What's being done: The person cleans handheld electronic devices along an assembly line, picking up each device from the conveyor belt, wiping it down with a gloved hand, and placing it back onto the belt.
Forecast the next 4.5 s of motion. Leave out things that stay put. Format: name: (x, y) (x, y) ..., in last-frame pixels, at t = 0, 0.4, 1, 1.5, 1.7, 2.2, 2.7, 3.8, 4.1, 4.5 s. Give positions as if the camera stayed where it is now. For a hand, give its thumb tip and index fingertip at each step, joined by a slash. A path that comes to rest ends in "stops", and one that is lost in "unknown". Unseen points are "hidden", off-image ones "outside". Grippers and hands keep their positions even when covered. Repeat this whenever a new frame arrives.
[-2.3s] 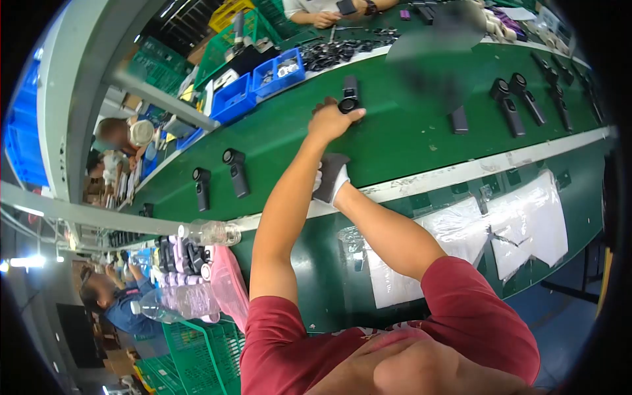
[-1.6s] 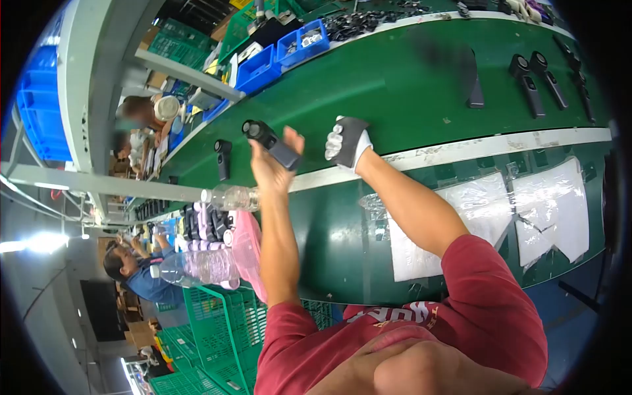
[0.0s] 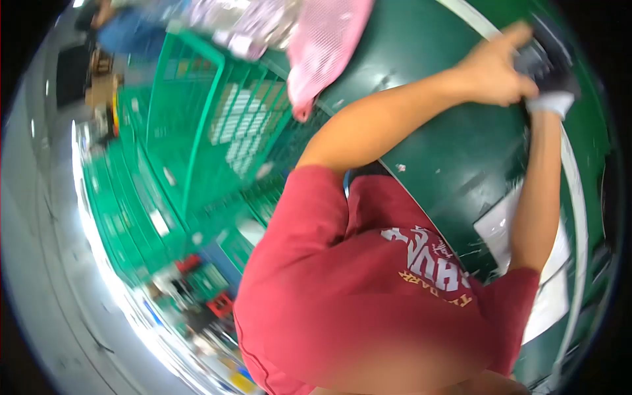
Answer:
dark gray handheld fan: (533, 61) (539, 74) (544, 88) (567, 77) (553, 42) (560, 70) hidden hidden hidden hidden
dark gray wiping cloth: (560, 75) (562, 72) (564, 68) (554, 68) (549, 68) (536, 69) (507, 74) (525, 32) (554, 61) (548, 56)

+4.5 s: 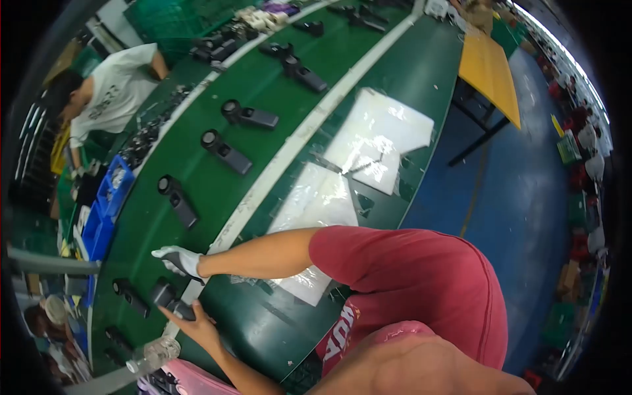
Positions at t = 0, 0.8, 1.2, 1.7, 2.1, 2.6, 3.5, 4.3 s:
dark gray handheld fan: (172, 300) (183, 294) (187, 296) (173, 296) (158, 316) (175, 315) (132, 316) (132, 316)
dark gray handheld fan: (177, 200) (177, 200) (177, 200) (177, 200) (177, 200) (177, 200) (147, 238) (198, 286)
dark gray wiping cloth: (178, 263) (201, 278) (175, 283) (189, 261) (192, 278) (196, 299) (189, 253) (176, 288)
left hand: (194, 301)/(160, 303) (206, 303)/(166, 295) (213, 304)/(180, 294) (201, 298)/(164, 299) (178, 310)/(144, 318) (188, 313)/(167, 306) (159, 251)/(145, 256) (213, 307)/(177, 297)
right hand: (154, 250)/(166, 259) (165, 283)/(169, 289) (160, 270)/(159, 267) (165, 254)/(166, 261) (181, 307)/(177, 316) (176, 298)/(176, 311) (165, 246)/(181, 249) (159, 282)/(164, 271)

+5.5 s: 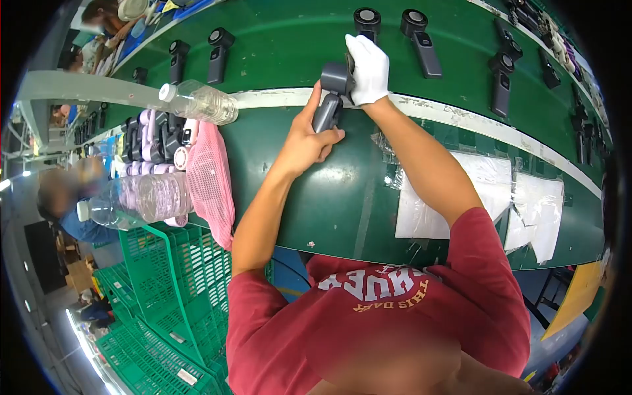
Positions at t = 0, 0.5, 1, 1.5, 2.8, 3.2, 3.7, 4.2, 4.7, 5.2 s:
dark gray handheld fan: (332, 95) (337, 101) (299, 104) (262, 143) (188, 50) stops
dark gray handheld fan: (367, 28) (367, 28) (367, 28) (367, 28) (284, 29) (319, 111) (321, 106) (312, 96) (318, 85) (266, 73)
dark gray wiping cloth: (351, 65) (360, 51) hidden hidden (371, 69) (307, 87) (343, 65) (330, 69) (353, 73) (307, 138)
left hand: (343, 137)/(315, 85) (340, 144)/(317, 87) (351, 119)/(301, 72) (291, 113)/(287, 80) (305, 57)/(272, 39) (333, 126)/(308, 81) (334, 137)/(308, 79) (332, 127)/(296, 81) (344, 120)/(292, 72) (284, 98)/(237, 66)
right hand: (344, 51)/(345, 41) (364, 34)/(363, 37) (329, 52)/(314, 62) (317, 64)/(295, 69) (355, 36)/(370, 57) (303, 55)/(320, 50) (307, 61)/(300, 70) (326, 46)/(328, 44) (340, 41)/(335, 47) (291, 98)/(280, 107)

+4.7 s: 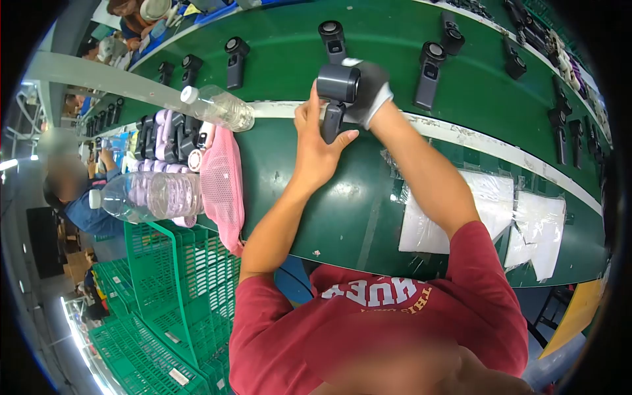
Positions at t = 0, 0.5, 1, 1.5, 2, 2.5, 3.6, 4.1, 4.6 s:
dark gray handheld fan: (336, 101) (289, 86) (311, 91) (265, 49) (247, 57) stops
dark gray handheld fan: (335, 43) (335, 43) (335, 43) (335, 43) (289, 46) (341, 124) (337, 115) (324, 100) (318, 100)
dark gray wiping cloth: (367, 91) (320, 150) (324, 121) (358, 103) (362, 94) (348, 101) (360, 74) (337, 112) (339, 114)
left hand: (357, 135)/(311, 86) (304, 110)/(261, 77) (325, 112)/(305, 78) (280, 46)/(254, 47) (309, 74)/(275, 54) (344, 147)/(331, 99) (348, 150)/(326, 104) (354, 127)/(288, 90) (317, 128)/(295, 92)
right hand: (356, 59)/(351, 65) (308, 111)/(296, 118) (317, 97)/(302, 99) (342, 74)/(357, 93) (349, 60)/(361, 82) (324, 81)/(326, 83) (363, 62)/(365, 48) (323, 85)/(312, 91) (323, 86)/(322, 97)

